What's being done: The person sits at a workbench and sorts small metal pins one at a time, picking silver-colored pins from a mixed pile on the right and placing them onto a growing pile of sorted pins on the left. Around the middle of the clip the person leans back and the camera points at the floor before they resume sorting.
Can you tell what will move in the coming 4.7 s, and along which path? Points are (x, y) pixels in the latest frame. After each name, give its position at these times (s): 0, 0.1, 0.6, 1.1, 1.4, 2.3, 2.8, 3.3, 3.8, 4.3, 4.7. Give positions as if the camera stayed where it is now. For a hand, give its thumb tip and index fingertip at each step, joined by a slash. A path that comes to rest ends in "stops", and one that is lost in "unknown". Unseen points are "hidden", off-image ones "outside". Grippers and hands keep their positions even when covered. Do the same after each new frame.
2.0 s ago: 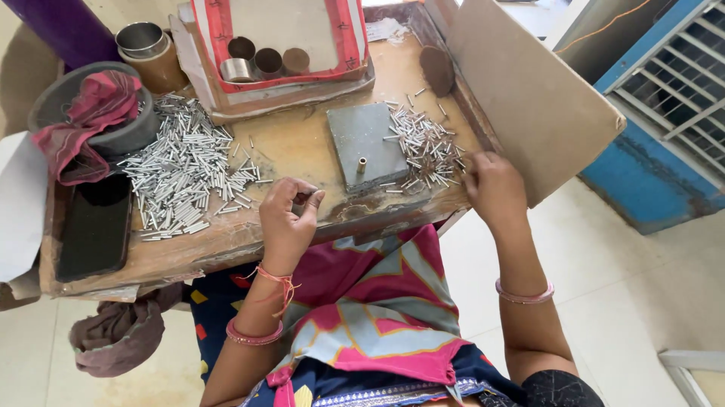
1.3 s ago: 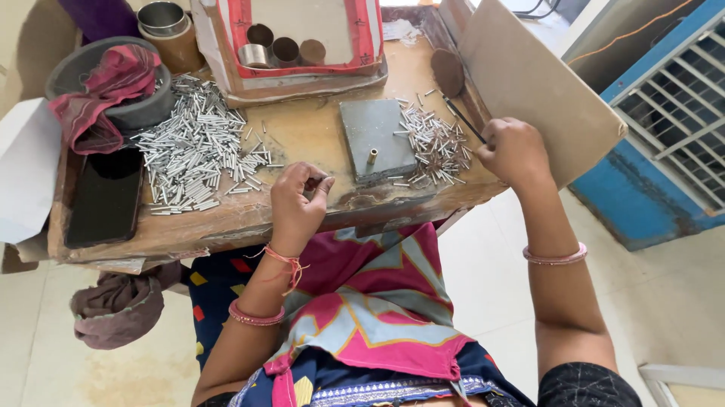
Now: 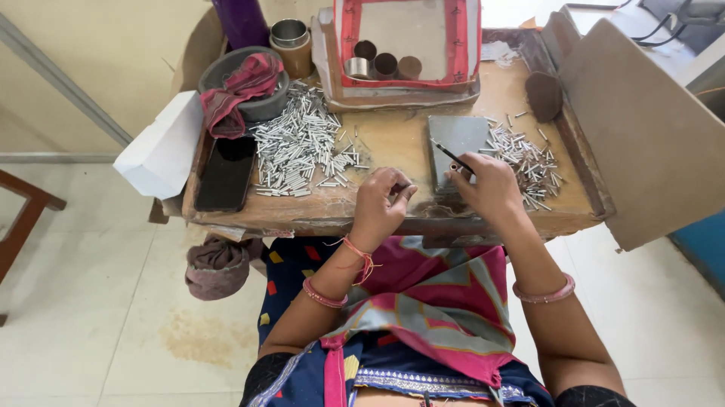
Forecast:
thin black hand tool: (453, 157) (430, 141) (397, 113) (486, 243) (503, 210) (464, 168) (464, 184) (439, 229) (438, 237) (444, 243) (471, 254)
small brass tube: (454, 171) (435, 158) (369, 138) stops
grey square metal block: (459, 151) (459, 151) (459, 151) (459, 151) (459, 151) (436, 158) (426, 160) stops
silver pin with brown tip: hidden hidden hidden hidden hidden hidden hidden (431, 221) (429, 225) (435, 233) (447, 245)
left hand: (413, 190)/(405, 189) (413, 190)/(404, 187) (413, 184)/(405, 182) (412, 199)/(410, 195) (420, 197)/(413, 193) (419, 201)/(420, 191) (401, 195)/(396, 194) (406, 201)/(400, 203) (415, 209)/(413, 212) (431, 223)/(427, 220) (443, 240)/(444, 233)
right hand: (449, 170)/(459, 151) (430, 156)/(440, 144) (403, 129)/(404, 113) (489, 250)/(484, 232) (492, 213)/(496, 199) (456, 176)/(474, 174) (475, 184)/(481, 179) (449, 232)/(441, 215) (441, 241)/(434, 224) (445, 247)/(439, 231) (450, 249)/(452, 247)

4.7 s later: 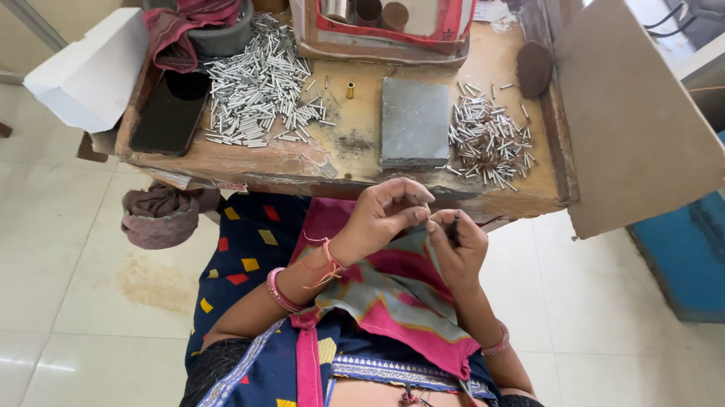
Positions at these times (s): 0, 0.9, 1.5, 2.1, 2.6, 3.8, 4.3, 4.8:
thin black hand tool: (452, 230) (446, 245) (456, 233) (463, 179) (492, 167) (454, 201) (470, 227) (473, 234)
silver pin with brown tip: (428, 219) (427, 225) (434, 223) (416, 129) (405, 127) stops
silver pin with brown tip: hidden hidden hidden hidden (458, 158) (447, 194) (447, 205) (454, 215)
left hand: (425, 214)/(427, 207) (426, 214)/(425, 214) (430, 215)/(428, 211) (415, 132)/(416, 124) (452, 150)/(450, 154) (442, 181)/(442, 174) (444, 194)/(443, 191) (447, 211)/(449, 207)
right hand: (431, 223)/(433, 220) (429, 234)/(431, 232) (435, 226)/(441, 226) (461, 178)/(469, 173) (472, 155)/(472, 150) (454, 203)/(459, 173) (450, 213)/(451, 203) (452, 221)/(452, 219)

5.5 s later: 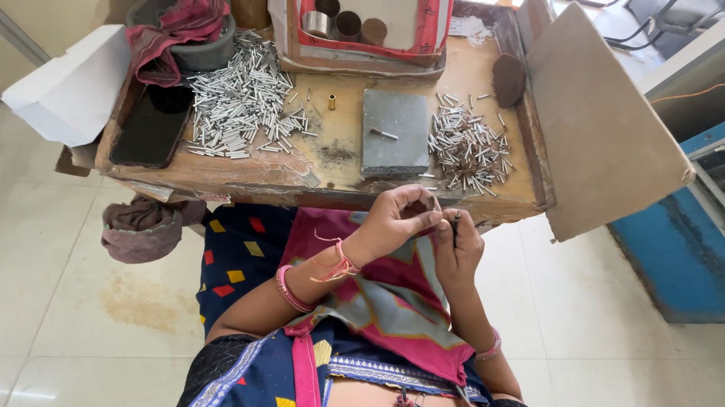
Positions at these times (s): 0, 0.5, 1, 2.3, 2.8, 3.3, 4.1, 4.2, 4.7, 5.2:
thin black hand tool: (454, 230) (455, 238) (463, 202) (427, 204) (429, 206) (451, 223) (451, 231) (451, 231) (455, 181) (449, 185)
silver pin with brown tip: (437, 208) (434, 220) (427, 172) (379, 132) stops
silver pin with brown tip: hidden hidden hidden (417, 188) (420, 200) (429, 208) (428, 216) (427, 216) (390, 153) (398, 140)
left hand: (438, 215)/(434, 213) (435, 213)/(429, 212) (411, 173)/(411, 165) (411, 176)/(407, 179) (417, 190)/(414, 188) (424, 205)/(426, 205) (424, 205)/(423, 205) (424, 204)/(423, 205) (394, 158)/(392, 149) (390, 144)/(394, 135)
right hand: (441, 218)/(441, 219) (438, 223)/(438, 222) (448, 191)/(450, 189) (429, 208)/(423, 189) (427, 210)/(424, 188) (432, 214)/(433, 212) (429, 221)/(434, 222) (429, 221)/(433, 223) (445, 176)/(447, 172) (441, 184)/(448, 177)

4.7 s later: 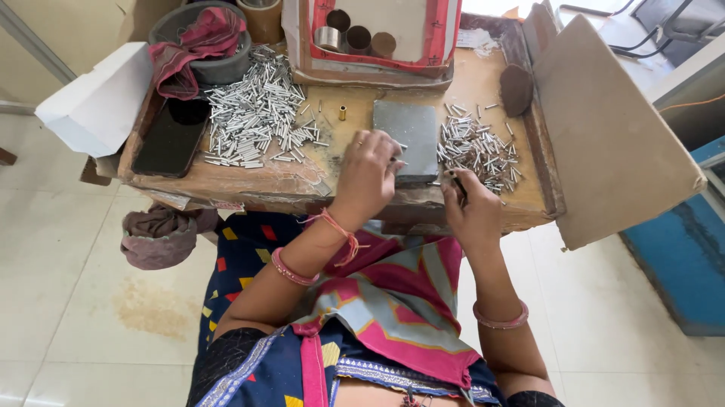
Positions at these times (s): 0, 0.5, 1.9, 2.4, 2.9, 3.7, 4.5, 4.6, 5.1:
thin black hand tool: (459, 189) (453, 193) (449, 218) (471, 241) (469, 242) (486, 222) (479, 183) (478, 177) (484, 200)
silver pin with brown tip: (395, 162) (403, 148) (394, 148) stops
silver pin with brown tip: hidden hidden (435, 206) (447, 227) (444, 225) (436, 206) (397, 154) stops
left hand: (398, 166)/(397, 157) (395, 153)/(399, 144) (433, 192)/(430, 188) (444, 212)/(443, 211) (447, 216)/(443, 213) (430, 209)/(431, 197) (452, 188)/(459, 176) (446, 178)/(459, 166) (446, 177)/(441, 175)
right hand: (449, 184)/(451, 180) (445, 191)/(452, 185) (446, 220)/(442, 204) (452, 227)/(456, 229) (450, 229)/(453, 229) (468, 208)/(470, 210) (466, 181)/(462, 179) (470, 178)/(460, 174) (471, 189)/(469, 182)

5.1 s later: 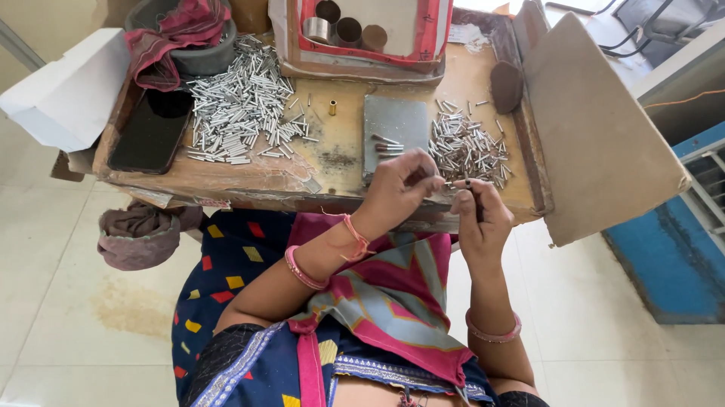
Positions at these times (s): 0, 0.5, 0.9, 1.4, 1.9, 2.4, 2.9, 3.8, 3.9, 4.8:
thin black hand tool: (475, 201) (476, 215) (459, 210) (440, 215) (441, 212) (453, 232) (457, 239) (457, 247) (456, 247) (468, 189)
silver pin with brown tip: (455, 184) (447, 206) (441, 195) (435, 207) (436, 204) (438, 210) (438, 219) (437, 228) (437, 229) hidden
left hand: (437, 178)/(432, 176) (443, 207)/(441, 207) (435, 197)/(435, 193) (430, 194)/(428, 193) (434, 206)/(429, 197) (432, 208)/(432, 203) (434, 210)/(432, 208) (439, 220)/(431, 217) (438, 223)/(431, 218) (431, 175)/(428, 158)
right hand: (462, 190)/(460, 183) (461, 208)/(458, 206) (463, 209)/(454, 195) (438, 215)/(439, 191) (437, 217)/(442, 187) (437, 221)/(439, 209) (442, 224)/(445, 227) (441, 232)/(443, 232) (440, 231)/(442, 230) (443, 185)/(447, 182)

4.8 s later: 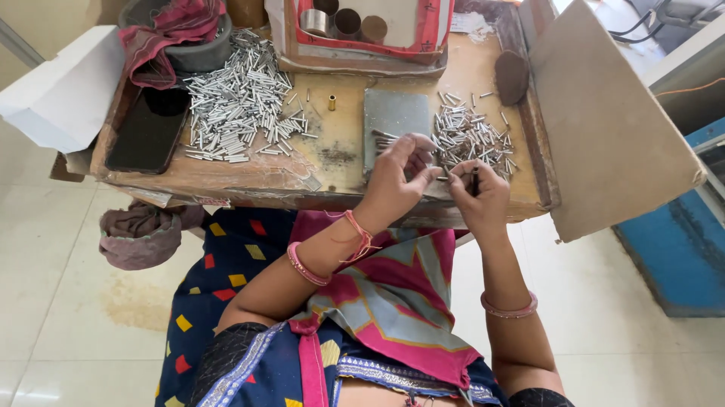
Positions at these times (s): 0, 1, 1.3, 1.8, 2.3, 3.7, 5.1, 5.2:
thin black hand tool: (475, 182) (452, 178) (475, 199) (474, 212) (467, 222) (462, 238) (470, 175) (460, 166)
silver pin with brown tip: (442, 177) (451, 174) (447, 187) (451, 192) (448, 194) (439, 223) hidden hidden
left hand: (436, 169)/(432, 151) (439, 162)/(439, 163) (442, 175)/(439, 171) (444, 183)/(441, 180) (446, 200)/(439, 195) (442, 218)/(438, 211) (443, 150)/(442, 150) (438, 140)/(438, 142)
right hand: (449, 178)/(452, 175) (450, 181)/(449, 155) (455, 193)/(449, 184) (452, 201)/(457, 199) (448, 213)/(448, 208) (445, 227)/(444, 224) (455, 162)/(458, 156) (456, 165)/(455, 151)

